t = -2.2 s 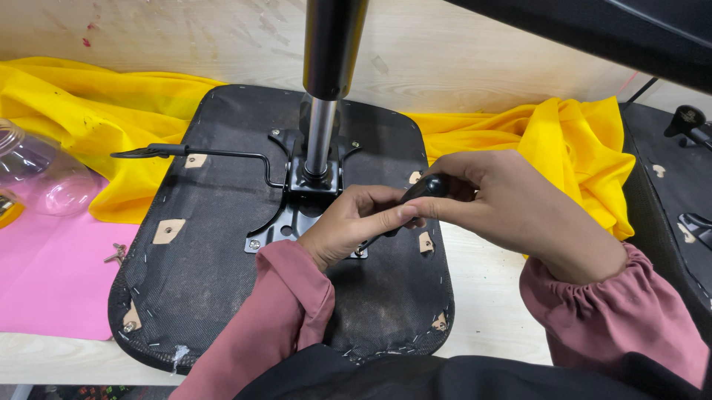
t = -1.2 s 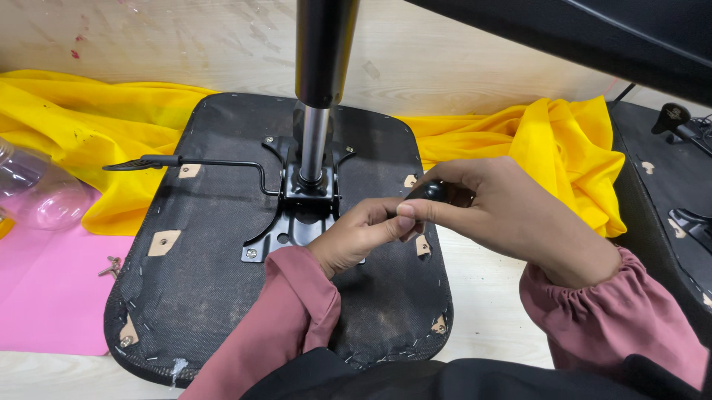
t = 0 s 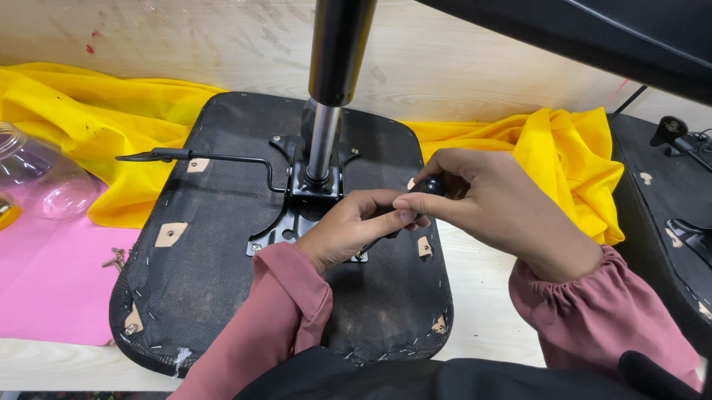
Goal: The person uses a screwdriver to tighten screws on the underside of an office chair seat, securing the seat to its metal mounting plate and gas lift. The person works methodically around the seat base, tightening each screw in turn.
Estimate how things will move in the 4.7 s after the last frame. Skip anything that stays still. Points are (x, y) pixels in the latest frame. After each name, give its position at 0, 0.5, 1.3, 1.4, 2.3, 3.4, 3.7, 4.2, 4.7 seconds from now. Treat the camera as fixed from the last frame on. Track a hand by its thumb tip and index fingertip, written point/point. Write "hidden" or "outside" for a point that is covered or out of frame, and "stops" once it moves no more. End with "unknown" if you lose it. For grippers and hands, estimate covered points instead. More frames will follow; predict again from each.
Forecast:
black-handled screwdriver: (414, 202) (409, 202) (409, 211) (407, 210) (405, 202) (406, 199) (405, 199) (403, 204) (399, 217)
left hand: (412, 215)/(426, 214) (411, 218)/(419, 200) (406, 220)/(421, 205) (406, 222)/(420, 207) (405, 218)/(414, 195) (407, 212)/(417, 181) (405, 201)/(415, 178) (389, 197)/(410, 183) (382, 212)/(406, 175)
right hand: (408, 202)/(426, 185) (419, 204)/(414, 171) (427, 220)/(406, 180) (421, 219)/(403, 179) (410, 201)/(426, 180) (429, 195)/(421, 168) (430, 196)/(414, 161) (434, 197)/(414, 163) (429, 217)/(401, 187)

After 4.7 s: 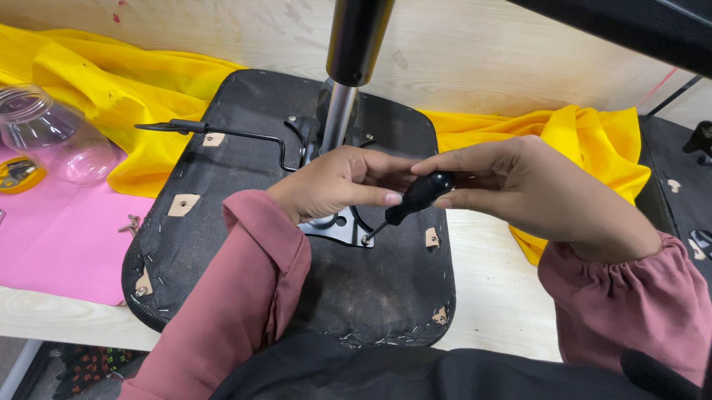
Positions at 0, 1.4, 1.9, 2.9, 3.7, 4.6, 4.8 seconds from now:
black-handled screwdriver: (412, 201) (416, 188) (422, 191) (424, 182) (423, 192) stops
left hand: (395, 196)/(423, 161) (419, 213)/(429, 184) (422, 204)/(436, 185) (429, 197)/(433, 174) (438, 212)/(436, 181) (428, 213)/(428, 171) (429, 211)/(427, 177)
right hand: (442, 202)/(416, 170) (422, 190)/(439, 165) (439, 199)/(431, 160) (439, 179)/(460, 180) (444, 176)/(443, 169) (438, 180)/(457, 174) (443, 187)/(445, 171)

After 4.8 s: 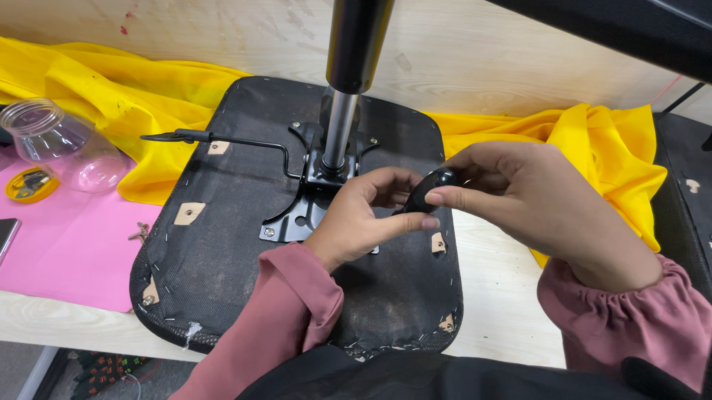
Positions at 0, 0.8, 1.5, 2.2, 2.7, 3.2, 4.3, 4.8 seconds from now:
left hand: (427, 221)/(425, 185) (426, 222)/(425, 182) (413, 221)/(426, 197) (414, 213)/(425, 186) (420, 223)/(433, 194) (422, 208)/(436, 189) (422, 203)/(431, 186) (428, 210)/(444, 200)
right hand: (439, 197)/(441, 180) (431, 192)/(446, 177) (434, 200)/(428, 156) (438, 206)/(420, 167) (442, 210)/(433, 181) (449, 205)/(438, 174) (445, 196)/(443, 169) (440, 192)/(453, 176)

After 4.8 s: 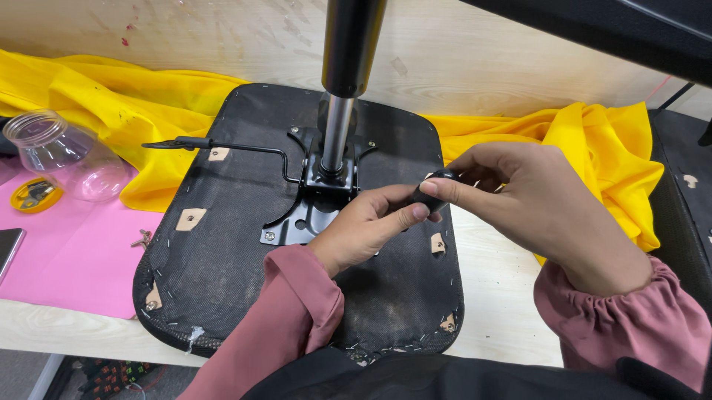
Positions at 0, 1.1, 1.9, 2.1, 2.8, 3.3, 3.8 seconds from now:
left hand: (425, 208)/(441, 199) (423, 211)/(430, 187) (421, 211)/(429, 185) (420, 208)/(432, 184) (426, 204)/(431, 173) stops
right hand: (436, 190)/(449, 175) (431, 191)/(437, 167) (434, 189)/(441, 173) (440, 193)/(435, 173) (437, 183)/(440, 159) (442, 190)/(431, 169) (447, 193)/(438, 166)

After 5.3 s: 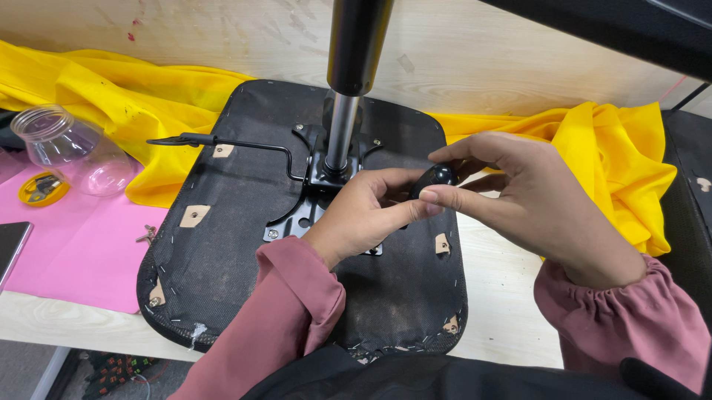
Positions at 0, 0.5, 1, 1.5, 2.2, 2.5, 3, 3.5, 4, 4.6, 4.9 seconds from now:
left hand: (436, 207)/(441, 184) (434, 225)/(441, 184) (420, 209)/(433, 193) (428, 212)/(431, 185) (419, 213)/(430, 176) (422, 209)/(426, 172) (425, 209)/(432, 176) (425, 212)/(432, 176) (421, 209)/(429, 174) (426, 210)/(438, 185) (428, 209)/(436, 182)
right hand: (436, 195)/(436, 160) (435, 202)/(416, 167) (426, 197)/(414, 158) (427, 189)/(427, 156) (429, 194)/(427, 160) (430, 191)/(426, 154) (441, 191)/(439, 162) (435, 182)/(450, 172) stops

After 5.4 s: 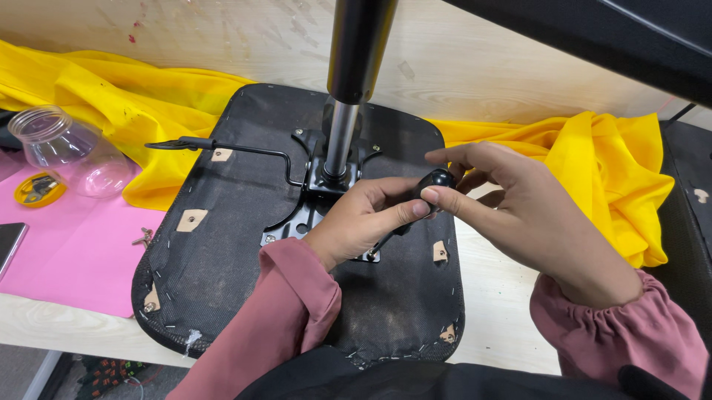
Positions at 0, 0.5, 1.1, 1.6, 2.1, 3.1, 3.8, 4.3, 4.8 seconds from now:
black-handled screwdriver: (417, 199) (415, 189) (422, 187) (426, 195) (427, 204) (411, 213) (392, 202) (392, 204) (402, 197)
left hand: (424, 208)/(439, 194) (431, 202)/(436, 174) (429, 205)/(438, 171) (438, 214)/(443, 177) (437, 229)/(441, 196) (416, 229)/(433, 201) (407, 219)/(412, 190) (402, 220)/(415, 194) (414, 214)/(412, 179)
right hand: (434, 200)/(432, 166) (437, 187)/(452, 172) (445, 192)/(443, 166) (446, 197)/(442, 167) (439, 212)/(440, 178) (414, 219)/(421, 177) (401, 204)/(398, 166) (404, 205)/(396, 170) (419, 189)/(408, 159)

